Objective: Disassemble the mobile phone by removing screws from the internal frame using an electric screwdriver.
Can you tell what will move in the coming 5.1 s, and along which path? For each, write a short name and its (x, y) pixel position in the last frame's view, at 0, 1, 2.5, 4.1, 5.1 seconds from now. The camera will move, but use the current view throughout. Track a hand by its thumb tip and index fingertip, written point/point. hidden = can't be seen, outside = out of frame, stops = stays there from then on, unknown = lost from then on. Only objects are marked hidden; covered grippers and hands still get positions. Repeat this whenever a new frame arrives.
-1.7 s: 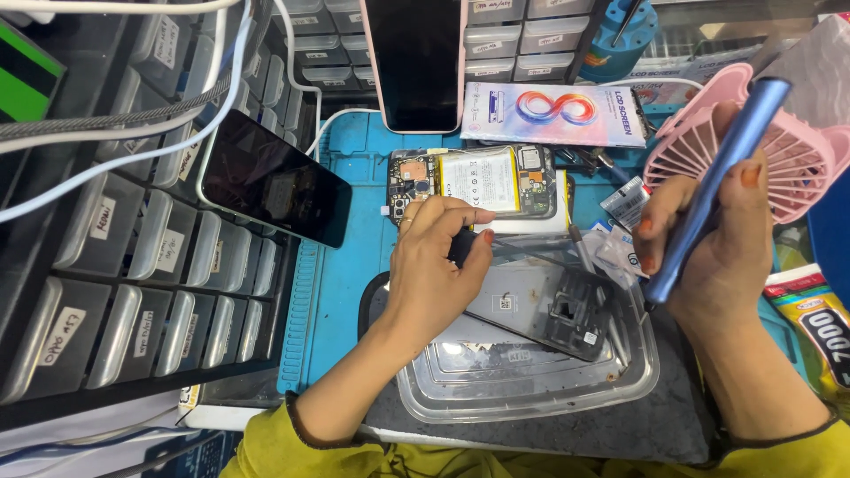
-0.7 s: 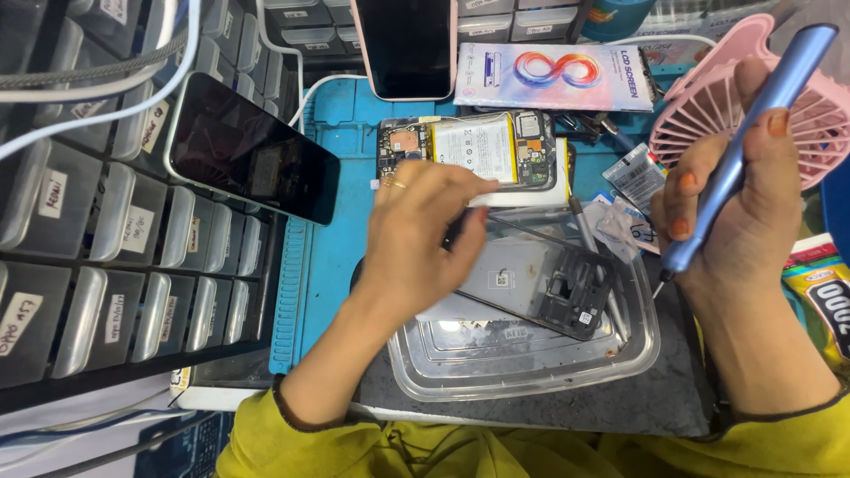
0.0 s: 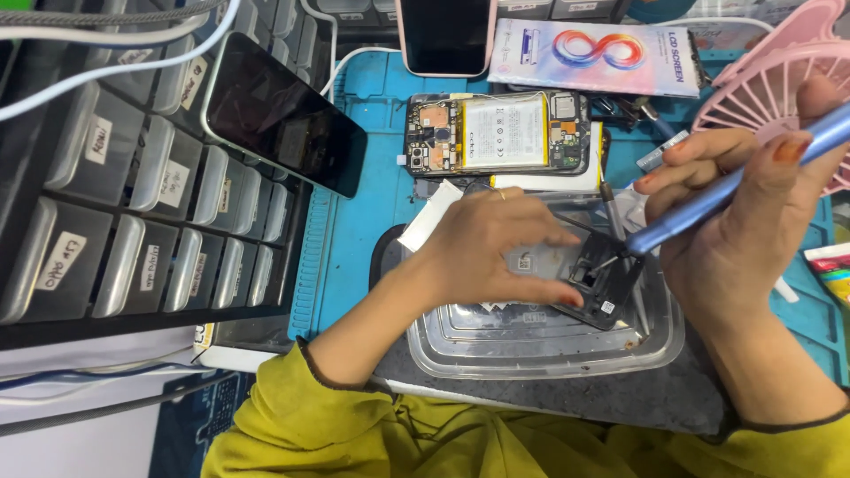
blue electric screwdriver: (737, 183) (700, 282) (610, 273) (671, 223) (835, 294)
black phone internal frame: (558, 263) (558, 263) (558, 263) (625, 164) (611, 146)
left hand: (574, 300)/(575, 247) (495, 219)/(485, 216) (465, 227)/(466, 239) (615, 321)/(570, 160) (506, 196)/(532, 206)
right hand: (788, 142)/(795, 85) (587, 254)/(587, 235) (555, 227)/(561, 209) (679, 171)/(672, 177) (772, 218)/(788, 176)

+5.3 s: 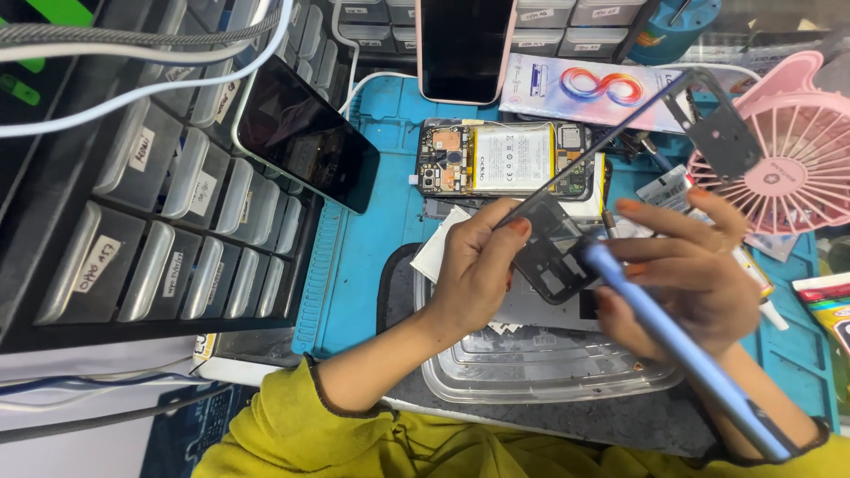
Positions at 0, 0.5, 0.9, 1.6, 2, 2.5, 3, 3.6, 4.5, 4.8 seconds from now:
blue electric screwdriver: (684, 348) (680, 342) (685, 338) (702, 340) (714, 338) (747, 332) (778, 342) (800, 341) (788, 333) (783, 331)
black phone internal frame: (631, 186) (632, 202) (634, 203) (636, 209) (637, 208) (644, 212) (636, 228) (633, 228) stops
left hand: (521, 223)/(524, 253) (523, 229)/(533, 255) (524, 229)/(541, 248) (525, 233)/(552, 246) (522, 231)/(544, 249) (527, 233)/(519, 266) (547, 245)/(561, 233) (549, 251)/(562, 244) stops
right hand: (608, 287)/(643, 276) (593, 280)/(636, 275) (600, 269)/(645, 274) (615, 266)/(654, 276) (627, 255)/(668, 268) (660, 253)/(705, 252) (708, 270)/(750, 265) (738, 259)/(785, 258) (718, 252)/(775, 250) (717, 249)/(774, 248)

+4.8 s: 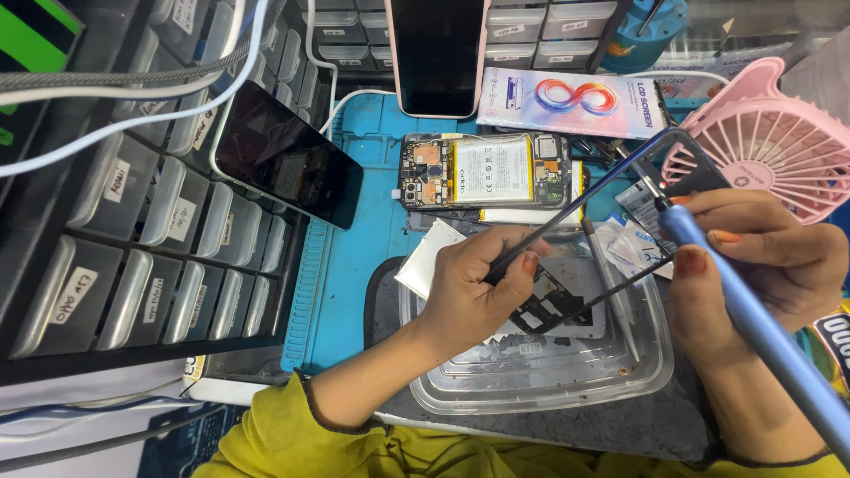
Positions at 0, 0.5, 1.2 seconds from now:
blue electric screwdriver: (757, 329) (751, 319) (744, 316)
right hand: (690, 251)/(745, 248) (689, 253)/(734, 253) (669, 251)/(706, 253)

